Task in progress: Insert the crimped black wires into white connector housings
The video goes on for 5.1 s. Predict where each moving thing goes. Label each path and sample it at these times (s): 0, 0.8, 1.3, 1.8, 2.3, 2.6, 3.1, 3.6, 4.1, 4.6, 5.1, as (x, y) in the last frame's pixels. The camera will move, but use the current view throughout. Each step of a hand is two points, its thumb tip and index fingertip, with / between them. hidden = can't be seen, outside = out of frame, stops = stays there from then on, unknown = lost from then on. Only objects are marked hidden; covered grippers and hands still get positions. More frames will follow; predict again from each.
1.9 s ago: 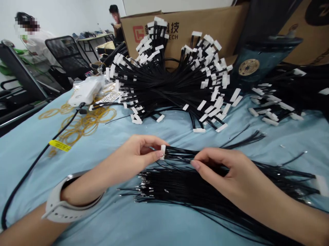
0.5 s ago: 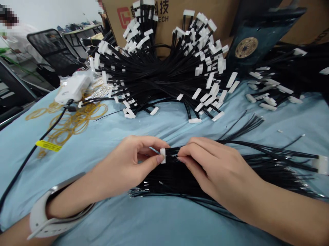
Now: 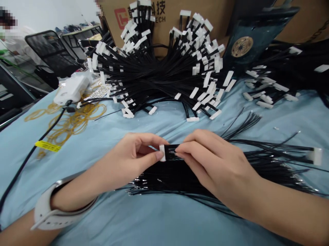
black wire harness with white connectors: (231, 142) (231, 144) (232, 145) (231, 146) (226, 142) (218, 136) (222, 135) (227, 137) (221, 137) (232, 139) (237, 141)
single crimped black wire: (175, 152) (170, 158) (171, 160) (170, 161) hidden hidden hidden hidden hidden hidden hidden
single crimped black wire: hidden hidden hidden hidden hidden (176, 165) (179, 151) (181, 146) (175, 160) (181, 149) (178, 153)
left hand: (169, 154)/(171, 150) (167, 154)/(171, 150) (169, 156)/(170, 152) (167, 156)/(170, 149) (166, 151)/(167, 147) (163, 145)/(163, 144) (163, 143)/(163, 140) (163, 140)/(164, 137) (161, 139)/(163, 133) (161, 138)/(164, 132) (162, 140)/(164, 135)
right hand: (192, 154)/(179, 156) (183, 161)/(176, 164) (179, 160)/(176, 163) (178, 163)/(174, 167) (172, 179)/(176, 178) (189, 169)/(184, 178) (187, 149)/(187, 161) (189, 149)/(184, 155) (191, 163)/(181, 170) (190, 152)/(190, 162) (189, 154)/(189, 164)

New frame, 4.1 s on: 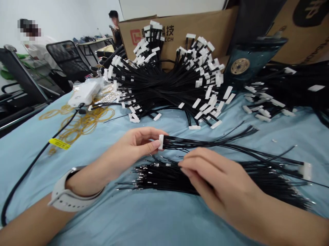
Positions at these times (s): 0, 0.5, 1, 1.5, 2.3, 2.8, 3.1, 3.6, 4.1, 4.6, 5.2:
black wire harness with white connectors: (221, 144) (230, 146) (234, 148) (238, 152) (235, 152) (239, 150) (237, 150) (231, 148) (226, 145) (224, 145) (226, 148)
single crimped black wire: (178, 163) (183, 154) (181, 157) (182, 157) (181, 156) (181, 156) (180, 158) (179, 159) (179, 156) (179, 156) (176, 161)
left hand: (166, 143)/(168, 138) (166, 142)/(168, 136) (166, 144)/(169, 140) (167, 146)/(170, 142) (170, 149)/(171, 146) (172, 149)/(172, 145) (169, 150)/(173, 147) (169, 151)/(174, 148) (168, 149)/(172, 148) (168, 149)/(172, 146) (171, 153)/(176, 153)
right hand: (192, 166)/(183, 173) (192, 157)/(191, 166) (191, 158)/(190, 168) (191, 158)/(190, 169) (188, 158)/(185, 168) (191, 152)/(185, 157) (191, 156)/(185, 164) (187, 158)/(185, 166) (187, 153)/(184, 161) (187, 157)/(182, 160) (186, 161)/(179, 165)

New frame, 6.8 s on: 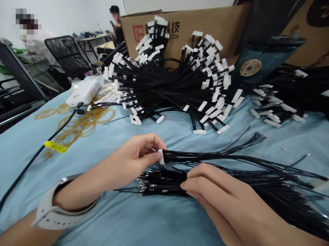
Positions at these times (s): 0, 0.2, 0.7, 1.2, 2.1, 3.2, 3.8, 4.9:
black wire harness with white connectors: (231, 157) (229, 155) (232, 150) (249, 156) (241, 157) (242, 159) (246, 161) (244, 159)
single crimped black wire: hidden hidden (192, 160) (188, 159) (184, 160) (182, 163) (182, 166) (179, 163)
single crimped black wire: hidden hidden (192, 165) hidden hidden hidden (200, 167) (200, 157)
left hand: (165, 155)/(165, 156) (164, 152)/(164, 154) (166, 149)/(165, 151) (165, 151)/(166, 153) (168, 158)/(172, 158) (172, 160)/(176, 160) (174, 163)/(181, 163) (175, 162)/(178, 162)
right hand: (210, 189)/(182, 192) (199, 186)/(177, 188) (197, 161)/(196, 174) (196, 161)/(192, 171) (192, 160)/(193, 169) (189, 165)/(190, 171) (189, 165)/(187, 170) (184, 164)/(187, 172)

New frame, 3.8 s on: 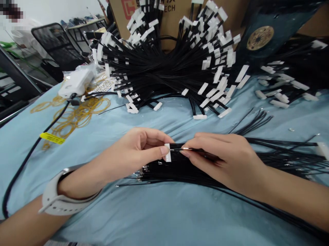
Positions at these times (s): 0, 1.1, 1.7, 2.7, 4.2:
single crimped black wire: (198, 151) (198, 141) (197, 139) (182, 142) (177, 146)
left hand: (171, 148)/(178, 148) (172, 147)/(175, 147) (173, 142)/(175, 142) (174, 142)/(177, 143) (173, 147)/(179, 147)
right hand: (186, 149)/(184, 155) (181, 150)/(185, 157) (184, 144)/(184, 151) (188, 142)/(185, 146) (186, 147)/(178, 152)

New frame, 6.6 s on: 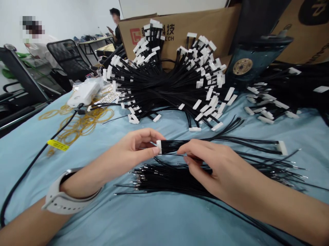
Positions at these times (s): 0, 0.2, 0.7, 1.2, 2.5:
black wire harness with white connectors: (218, 140) (217, 140) (196, 144) (196, 144) (222, 142)
single crimped black wire: (182, 155) (181, 161) (190, 153) (189, 155) (179, 158)
left hand: (164, 148)/(165, 144) (164, 149)/(164, 144) (164, 150)/(163, 143) (164, 149)/(163, 143) (169, 156)/(169, 150)
right hand: (189, 156)/(179, 157) (187, 158)/(186, 165) (197, 152)/(199, 161) (197, 153)/(197, 162) (188, 156)/(187, 163)

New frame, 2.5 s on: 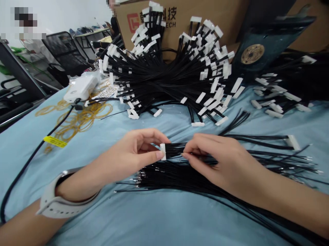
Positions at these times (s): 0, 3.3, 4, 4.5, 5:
black wire harness with white connectors: hidden hidden (209, 71) (214, 97) (219, 120)
bundle of crimped black wires: (203, 179) (222, 183) (221, 184) stops
left hand: (170, 152)/(170, 147) (155, 187)/(156, 180) (162, 196)/(164, 166) (160, 154)/(161, 151) (148, 105)/(171, 124)
right hand: (191, 152)/(190, 160) (257, 85)/(259, 88) (220, 63)/(224, 66) unknown

